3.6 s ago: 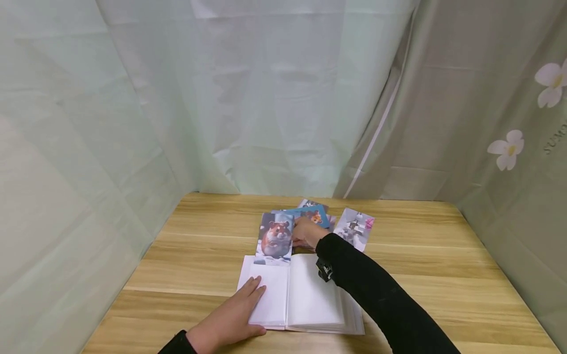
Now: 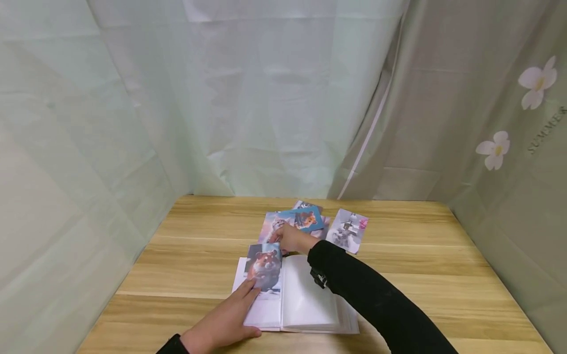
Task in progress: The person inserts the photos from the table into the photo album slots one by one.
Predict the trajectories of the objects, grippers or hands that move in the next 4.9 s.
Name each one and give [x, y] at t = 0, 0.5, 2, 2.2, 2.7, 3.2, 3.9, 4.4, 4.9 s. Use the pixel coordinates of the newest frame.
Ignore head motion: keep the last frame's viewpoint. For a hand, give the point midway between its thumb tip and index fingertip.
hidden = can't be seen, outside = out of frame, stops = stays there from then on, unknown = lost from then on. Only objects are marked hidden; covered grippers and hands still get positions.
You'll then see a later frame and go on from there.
photo of an orange furry animal: [264, 269] [263, 270] [263, 272] [263, 273] [263, 279] [262, 283] [262, 287] stops
right hand: [268, 248] [267, 250] [263, 247] [263, 248] [262, 252] [259, 255] [257, 260] stops

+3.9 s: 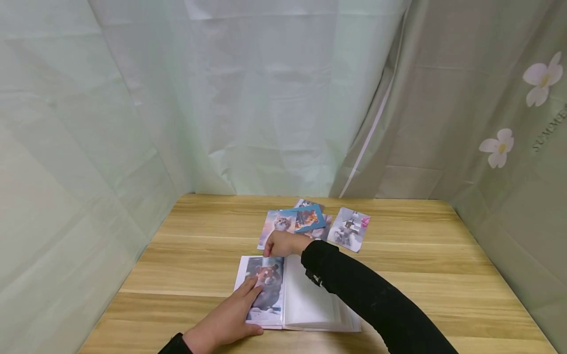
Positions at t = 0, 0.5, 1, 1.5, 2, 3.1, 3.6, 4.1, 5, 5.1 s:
right hand: [259, 258] [258, 260] [259, 260] [262, 257] [270, 253] [311, 237] [341, 229] [355, 218] [362, 224] [364, 223]

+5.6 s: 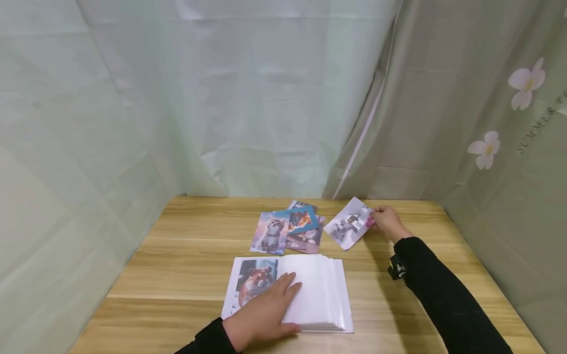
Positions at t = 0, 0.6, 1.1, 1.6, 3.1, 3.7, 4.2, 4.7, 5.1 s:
pale gray animal photo with pink corner: [349, 223] [342, 213] [316, 218] [303, 223] [306, 235] stops
right hand: [362, 215] [355, 204] [329, 208] [316, 213] [312, 217] [307, 215] [303, 212] stops

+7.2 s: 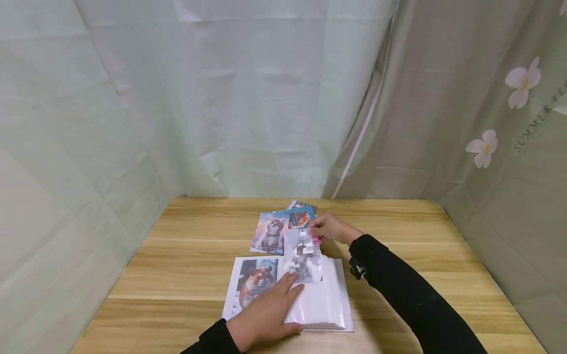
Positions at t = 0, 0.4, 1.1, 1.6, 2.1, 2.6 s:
pale gray animal photo with pink corner: [302, 256] [303, 259] [303, 264] [303, 268] stops

